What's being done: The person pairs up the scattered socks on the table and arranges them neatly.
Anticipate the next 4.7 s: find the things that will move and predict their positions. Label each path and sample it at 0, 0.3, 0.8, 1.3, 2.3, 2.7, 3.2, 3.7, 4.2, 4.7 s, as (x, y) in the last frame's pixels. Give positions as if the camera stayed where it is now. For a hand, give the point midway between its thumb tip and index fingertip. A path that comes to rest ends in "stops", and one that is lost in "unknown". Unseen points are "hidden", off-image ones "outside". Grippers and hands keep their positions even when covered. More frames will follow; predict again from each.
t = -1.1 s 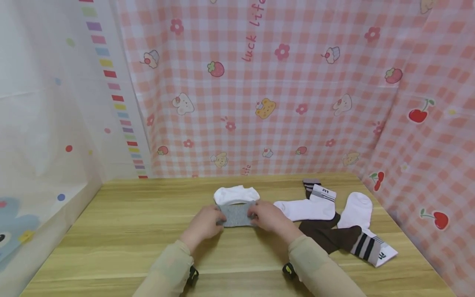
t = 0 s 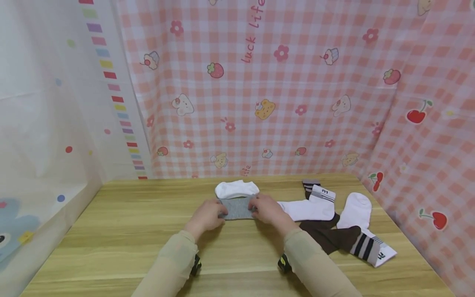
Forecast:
left hand: (226, 215) (225, 216) (227, 216) (232, 214) (248, 209) (257, 207) (268, 204) (276, 204) stops
right hand: (249, 209) (250, 211) (253, 214) (258, 213) (271, 204) (278, 201) (288, 195) (299, 190) (309, 182) (316, 179)

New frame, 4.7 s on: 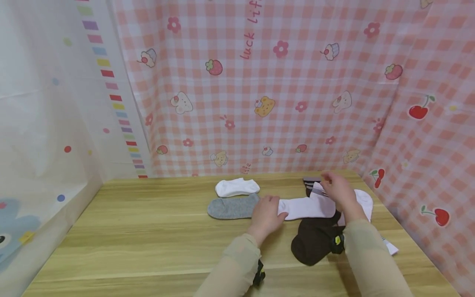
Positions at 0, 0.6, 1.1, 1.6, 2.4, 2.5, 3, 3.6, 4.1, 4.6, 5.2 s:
white sock with black stripes: (310, 207) (309, 206) (309, 206) (310, 207) (309, 206) (308, 205) (306, 199) (297, 193) (286, 196) (274, 204) (261, 216)
left hand: (279, 204) (280, 204) (279, 205) (276, 203) (276, 204) (276, 203) (270, 195) (258, 186) (244, 183) (234, 188) (223, 198)
right hand: (317, 177) (323, 186) (325, 190) (327, 197) (325, 187) (325, 185) (324, 178) (318, 175) (308, 178) (298, 187) (287, 199)

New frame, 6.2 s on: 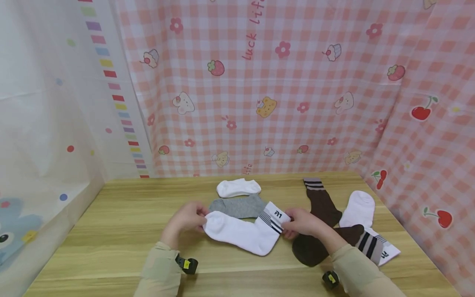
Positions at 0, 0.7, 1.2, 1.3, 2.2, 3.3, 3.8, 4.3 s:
white sock with black stripes: (247, 234) (245, 237) (247, 238) (247, 238) (241, 242) stops
left hand: (207, 217) (204, 225) (202, 224) (202, 224) (202, 211) (218, 208) (224, 209) (234, 213)
right hand: (277, 223) (282, 231) (284, 231) (285, 231) (284, 219) (288, 209) (294, 206) (308, 205)

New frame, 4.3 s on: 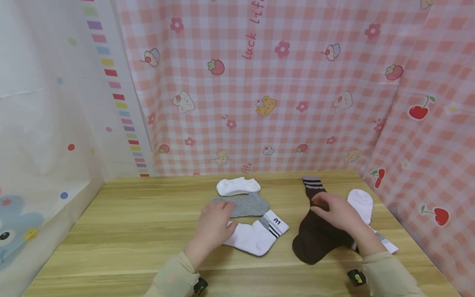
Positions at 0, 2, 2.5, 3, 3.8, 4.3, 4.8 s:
white sock with black stripes: (361, 207) (361, 207) (356, 214) (356, 214) (359, 202) (348, 202) (330, 225)
left hand: (234, 211) (269, 231) (271, 233) (276, 235) (284, 232) (287, 227) (284, 222)
right hand: (307, 203) (359, 205) (361, 214) (360, 216) (363, 185) (348, 184) (323, 206)

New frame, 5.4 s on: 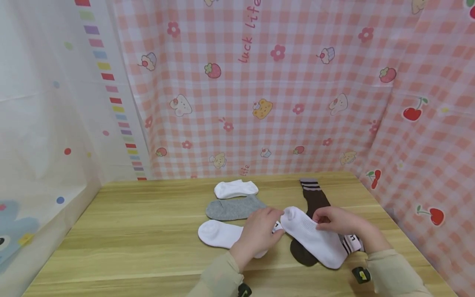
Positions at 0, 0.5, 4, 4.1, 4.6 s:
right hand: (310, 224) (313, 223) (341, 230) stops

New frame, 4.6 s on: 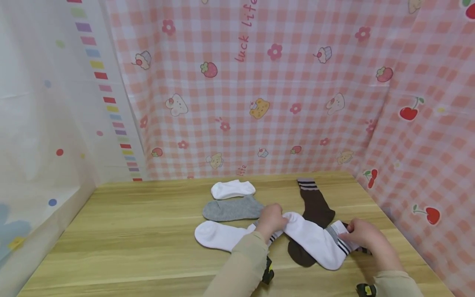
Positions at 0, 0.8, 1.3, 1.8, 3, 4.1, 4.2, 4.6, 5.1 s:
white sock with black stripes: (318, 243) (318, 242) (317, 240) (313, 230) (304, 216) (286, 213) (284, 213) (274, 215) (261, 218)
left hand: (279, 215) (281, 211) (280, 209) (278, 201) (263, 192) (244, 190) (242, 190) (233, 193) (221, 195)
right hand: (338, 230) (339, 229) (341, 226) (339, 217) (334, 204) (318, 200) (316, 199) (306, 198) (293, 200)

